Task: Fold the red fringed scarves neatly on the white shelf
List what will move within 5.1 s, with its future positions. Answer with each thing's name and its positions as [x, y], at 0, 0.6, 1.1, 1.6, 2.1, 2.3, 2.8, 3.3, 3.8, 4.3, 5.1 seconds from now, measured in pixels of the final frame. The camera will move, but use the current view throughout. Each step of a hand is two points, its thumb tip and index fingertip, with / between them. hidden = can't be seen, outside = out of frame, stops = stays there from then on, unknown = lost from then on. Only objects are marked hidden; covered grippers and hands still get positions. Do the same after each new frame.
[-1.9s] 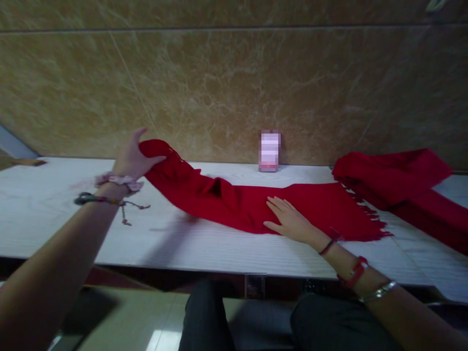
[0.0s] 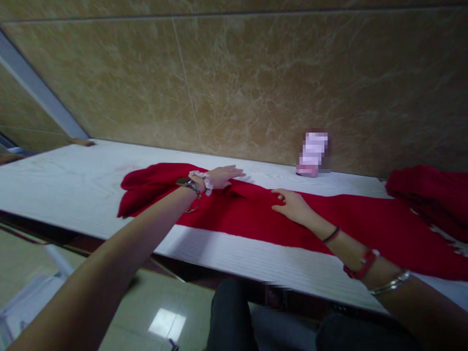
red fringed scarf: [263, 214] [267, 212] [272, 213] [271, 214] [271, 215] [282, 217] [283, 218] [289, 207] [290, 210] [291, 213] [293, 208]
left hand: [226, 181]/[241, 175] [196, 199]/[205, 201] [222, 214]/[234, 209] [230, 224]/[234, 224] [237, 233]/[251, 227] [269, 227]/[274, 214] [266, 228]/[272, 217] [296, 249]/[295, 233] [293, 242]/[294, 240] [289, 245]/[290, 245] [300, 235]/[298, 233]
right hand: [273, 207]/[268, 192] [278, 233]/[260, 226] [282, 232]/[277, 231] [290, 241]/[279, 237] [291, 257]/[275, 243] [297, 255]/[284, 225] [318, 247]/[303, 231] [331, 250]/[315, 244] [336, 248]/[320, 247] [335, 255]/[323, 252] [332, 255]/[320, 247]

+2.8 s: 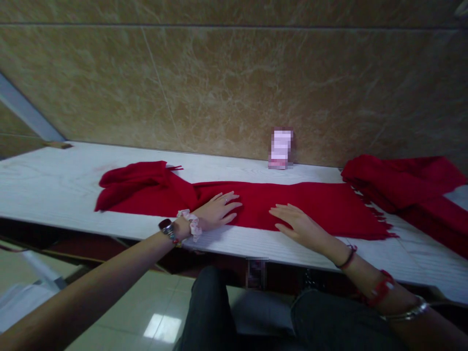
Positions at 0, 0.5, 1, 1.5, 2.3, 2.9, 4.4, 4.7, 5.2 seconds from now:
red fringed scarf: [249, 204] [252, 195] [253, 197] [253, 199] [254, 194] [255, 205] stops
left hand: [235, 214]/[242, 205] [258, 229]/[260, 217] [256, 223]/[259, 223] [253, 226]/[254, 227] [261, 217]/[262, 216] [263, 209]/[261, 192] [253, 209]/[252, 192] [249, 214]/[250, 194] [238, 209]/[237, 191]
right hand: [276, 226]/[266, 214] [287, 228]/[276, 224] [291, 226]/[280, 226] [290, 231]/[282, 230] [286, 231]/[279, 226] [277, 212]/[280, 194] [259, 221]/[267, 198] stops

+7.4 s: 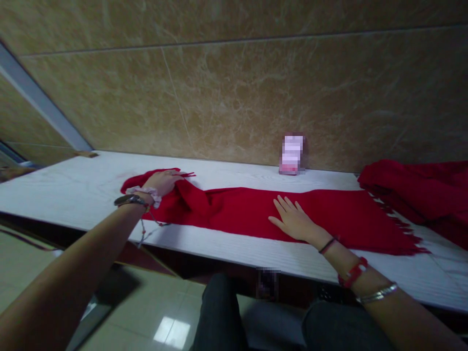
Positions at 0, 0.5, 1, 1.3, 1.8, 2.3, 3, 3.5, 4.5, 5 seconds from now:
red fringed scarf: hidden [251, 212] [248, 211] [246, 210] [247, 209] [245, 209] [244, 210] [244, 210] [242, 212] [239, 209]

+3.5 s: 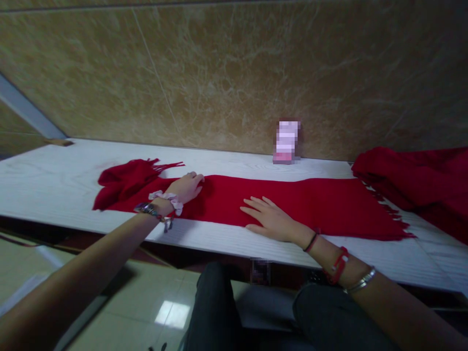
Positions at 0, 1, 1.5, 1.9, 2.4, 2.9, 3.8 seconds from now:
red fringed scarf: [235, 201] [231, 203] [228, 200] [224, 200] [237, 199] [237, 199] [242, 201]
left hand: [197, 185]/[201, 182] [177, 212]/[185, 214] [169, 211]/[180, 213] [168, 217]/[179, 219] [215, 209]/[223, 196] [236, 195]/[238, 183] [195, 179]/[199, 179]

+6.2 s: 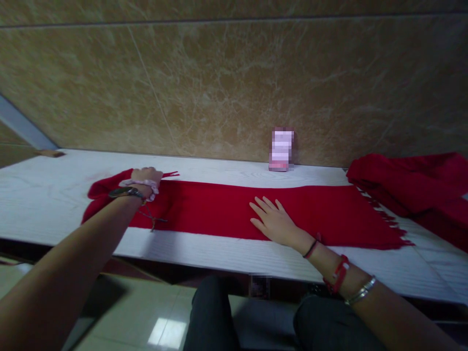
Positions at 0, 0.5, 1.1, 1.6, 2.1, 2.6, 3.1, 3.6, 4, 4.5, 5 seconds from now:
left hand: [161, 176]/[160, 182] [203, 199]/[206, 189] [208, 202]/[209, 191] [208, 202]/[209, 191] [207, 201]/[208, 190] [207, 202]/[208, 190] [227, 194]/[224, 184] [227, 195]/[224, 184] [226, 194]/[223, 184] [227, 193]/[227, 181] [215, 189]/[220, 182]

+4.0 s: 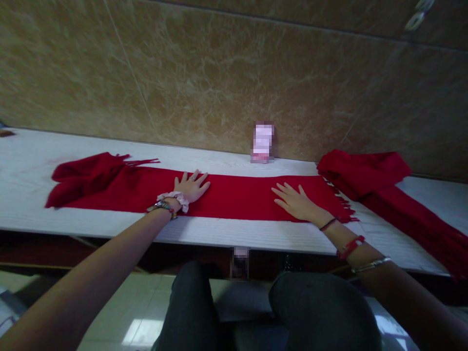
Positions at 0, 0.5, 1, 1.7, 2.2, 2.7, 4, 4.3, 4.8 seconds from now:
red fringed scarf: [218, 197] [218, 197] [218, 197] [213, 191] [215, 189] [244, 177] [276, 188] stops
left hand: [208, 183]/[206, 174] [209, 181]/[210, 171] [197, 178]/[203, 171] [207, 176]/[207, 177] [210, 171]/[206, 172] [249, 139]/[246, 141] [268, 206]/[275, 185] [265, 202]/[274, 185] [267, 205]/[282, 197]
right hand: [277, 199]/[272, 187] [290, 194]/[284, 182] [207, 219]/[204, 217] [195, 208]/[194, 209] [204, 206]/[204, 211] [272, 177]/[267, 175] [329, 208]/[320, 192] [335, 195]/[325, 183] [347, 212]/[337, 197]

